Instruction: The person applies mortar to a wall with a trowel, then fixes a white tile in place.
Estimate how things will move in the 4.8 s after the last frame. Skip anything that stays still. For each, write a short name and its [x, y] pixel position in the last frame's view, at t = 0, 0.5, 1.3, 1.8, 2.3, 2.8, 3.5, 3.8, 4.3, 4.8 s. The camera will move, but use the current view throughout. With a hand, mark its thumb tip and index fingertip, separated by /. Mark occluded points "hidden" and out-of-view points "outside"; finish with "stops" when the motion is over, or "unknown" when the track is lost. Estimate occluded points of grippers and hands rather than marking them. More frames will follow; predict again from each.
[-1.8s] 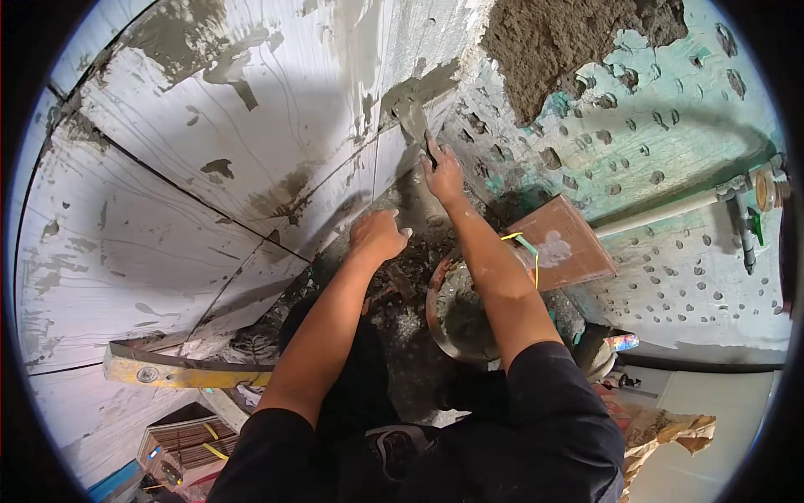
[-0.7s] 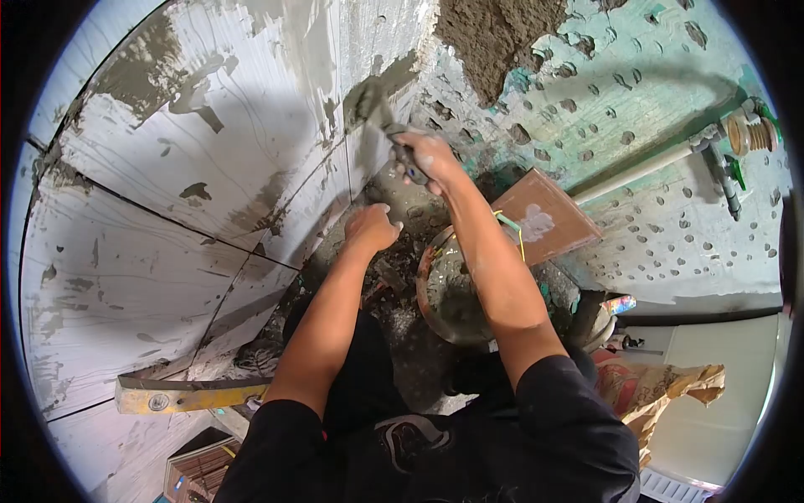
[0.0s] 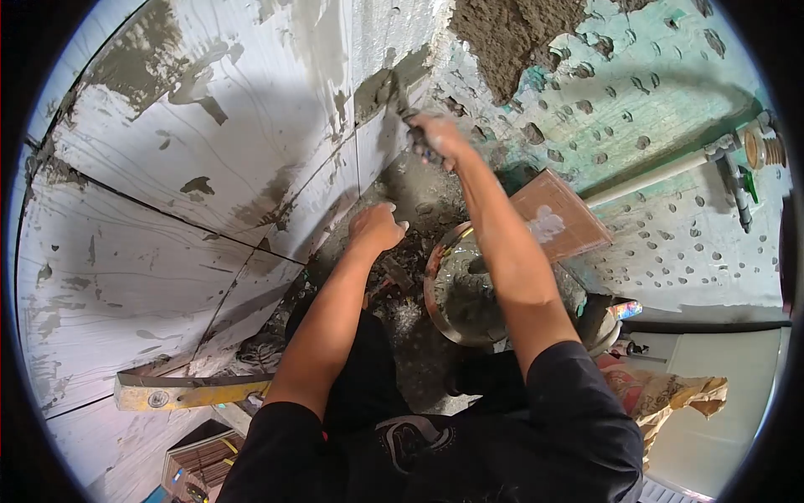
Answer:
metal trowel with dark handle: [406, 113] [414, 130] [425, 149] [382, 125] [406, 130] [385, 140] [382, 119] [398, 158] [402, 103] [429, 122]
left hand: [406, 226]/[391, 209] [406, 231]/[391, 213] [399, 227]/[384, 210] [402, 230]/[388, 214] [410, 230]/[398, 214] [401, 229]/[388, 214] [403, 236]/[388, 221] [402, 236]/[390, 219] [392, 239]/[378, 225] [397, 234]/[383, 227]
right hand: [411, 119]/[408, 132] [414, 136]/[410, 129] [425, 159]/[429, 141] [381, 127]/[379, 142] [415, 154]/[405, 149] [392, 162]/[393, 142] [379, 145]/[386, 122] [408, 177]/[413, 154] [408, 111]/[397, 116] [438, 133]/[437, 144]

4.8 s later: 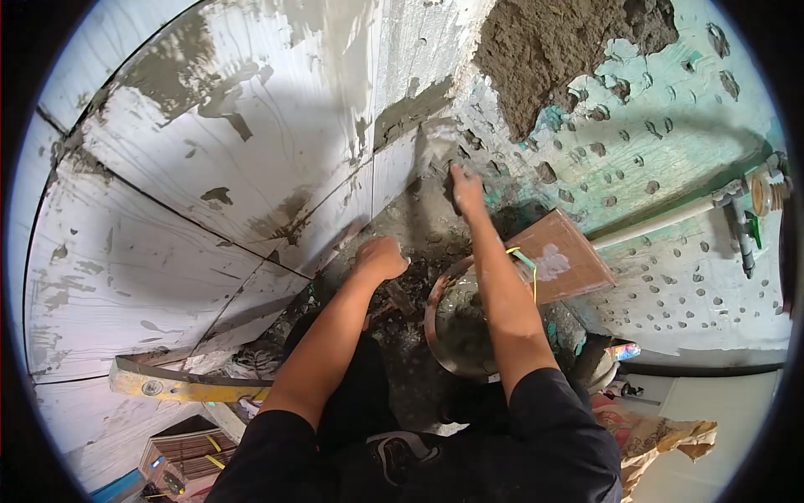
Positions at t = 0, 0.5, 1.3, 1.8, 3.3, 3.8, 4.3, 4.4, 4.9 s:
metal trowel with dark handle: [446, 153] [431, 145] [404, 168] [406, 167] [428, 145] [441, 137] [443, 151] [436, 154] [413, 157]
left hand: [404, 261]/[392, 252] [405, 263]/[393, 254] [404, 262]/[393, 254] [411, 264]/[400, 257] [388, 192]/[370, 151] [387, 194]/[371, 152] [394, 205]/[378, 163] [405, 238]/[394, 202] [420, 280]/[405, 257]
right hand: [454, 165]/[452, 176] [437, 162]/[435, 173] [413, 192]/[417, 171] [425, 198]/[413, 171] [448, 171]/[449, 167] [460, 162]/[459, 152] [464, 178]/[468, 168] [453, 184]/[458, 175] [437, 184]/[439, 178]

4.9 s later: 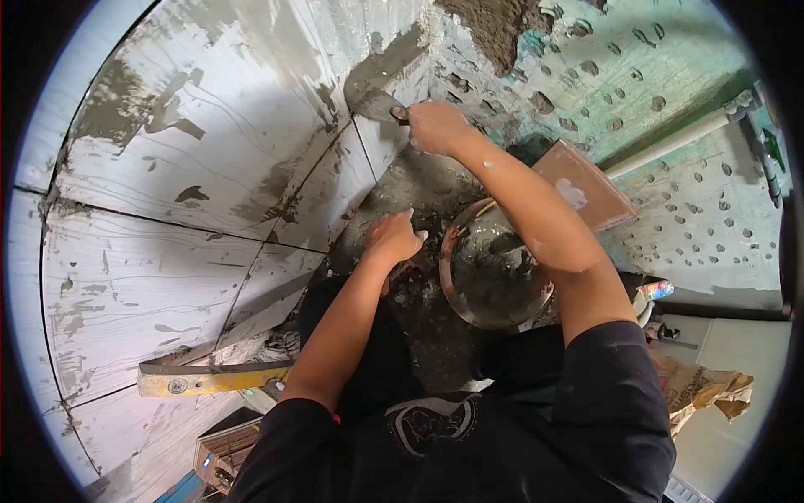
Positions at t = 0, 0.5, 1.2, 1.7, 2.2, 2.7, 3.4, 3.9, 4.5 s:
metal trowel with dark handle: [389, 111] [396, 101] [497, 266] [484, 272] [423, 127] [374, 128] [408, 146] [380, 121] [394, 106]
left hand: [423, 234]/[406, 213] [427, 237]/[412, 216] [432, 229]/[424, 220] [431, 228]/[423, 217] [408, 221]/[401, 212] stops
right hand: [420, 132]/[421, 126] [416, 127]/[420, 121] [505, 280]/[506, 273] [503, 274]/[495, 264] [438, 135]/[426, 125] [382, 149]/[382, 131] [420, 173]/[418, 153] [398, 147]/[388, 127] [415, 130]/[406, 112]

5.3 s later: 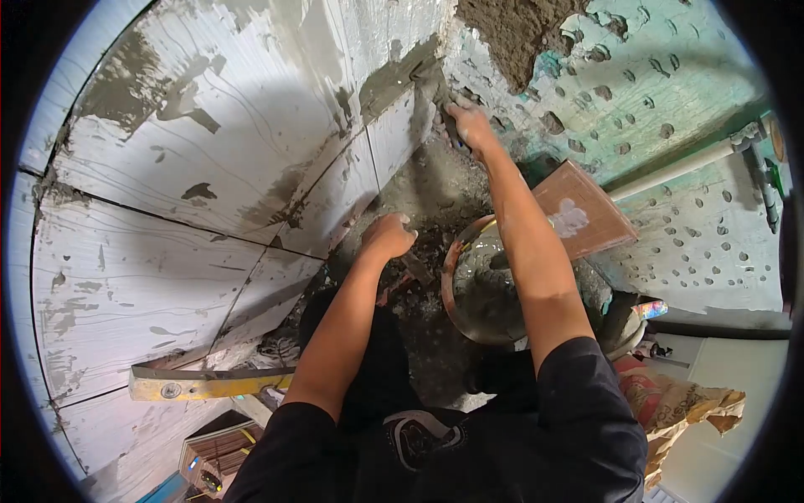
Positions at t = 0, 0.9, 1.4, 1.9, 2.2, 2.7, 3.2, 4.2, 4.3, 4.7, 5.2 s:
metal trowel with dark handle: [441, 101] [391, 130] [456, 84] [450, 90] [464, 84] [440, 78] [460, 91] [447, 74] [438, 86] [416, 101] [455, 69]
right hand: [446, 108]/[440, 101] [397, 141]/[395, 139] [457, 100]/[456, 94] [455, 112]/[456, 98] [463, 104]/[463, 92] [440, 95]/[444, 84] [461, 113]/[463, 93] [451, 90]/[449, 89] [439, 98]/[439, 94] [420, 125]/[426, 107] [455, 78]/[452, 74]

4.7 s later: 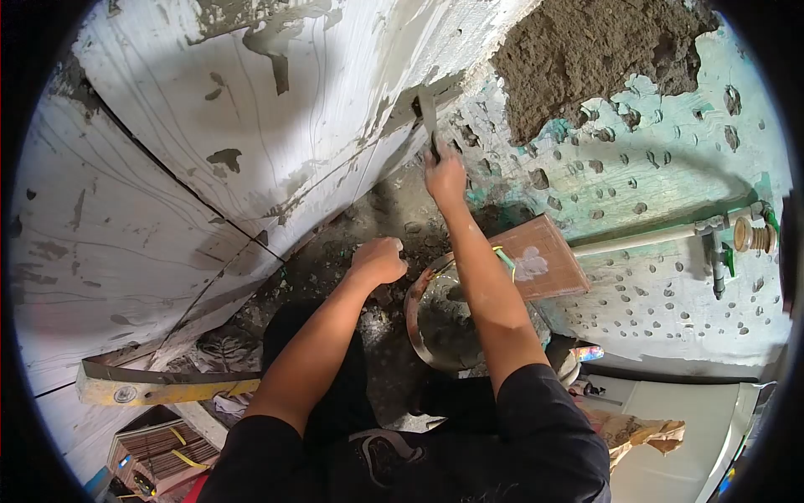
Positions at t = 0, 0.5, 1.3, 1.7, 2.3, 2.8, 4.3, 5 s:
metal trowel with dark handle: [431, 128] [472, 109] [468, 118] [455, 116] [462, 108] [419, 139] [475, 132] [421, 148]
left hand: [403, 266]/[397, 250] [401, 264]/[395, 248] [405, 265]/[398, 249] [397, 267]/[389, 252] [409, 267]/[400, 251] [408, 270]/[402, 253] [401, 278]/[394, 267] [397, 276]/[392, 264]
right hand: [428, 153]/[437, 137] [470, 118]/[467, 112] [468, 129]/[461, 127] [456, 140]/[461, 125] [462, 119]/[461, 114] [423, 151]/[415, 148] [483, 139]/[473, 140] [423, 159]/[419, 154]

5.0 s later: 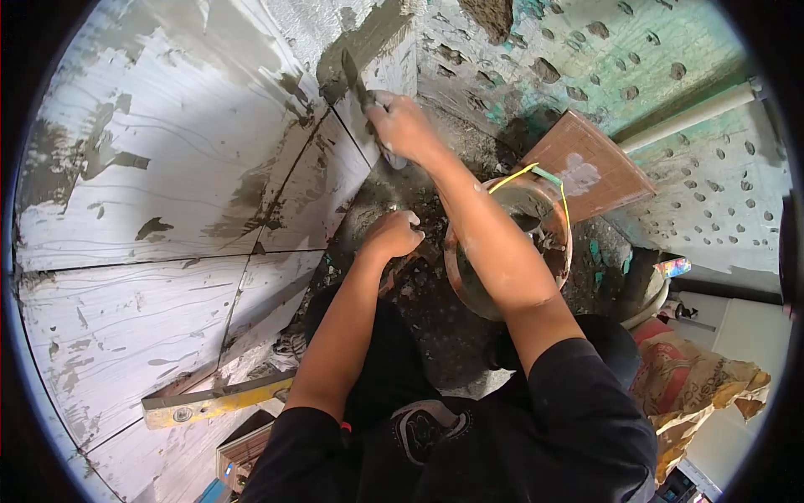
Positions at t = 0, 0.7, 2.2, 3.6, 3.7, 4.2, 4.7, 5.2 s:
metal trowel with dark handle: [363, 97] [367, 114] [389, 106] [374, 108] [371, 104] [388, 100] [370, 104] [397, 81]
right hand: [368, 107]/[369, 102] [384, 127]/[376, 120] [400, 124]/[398, 111] [397, 128]/[391, 113] [394, 126]/[387, 111] [405, 121]/[397, 99] [388, 129]/[377, 111] [417, 101]/[414, 86]

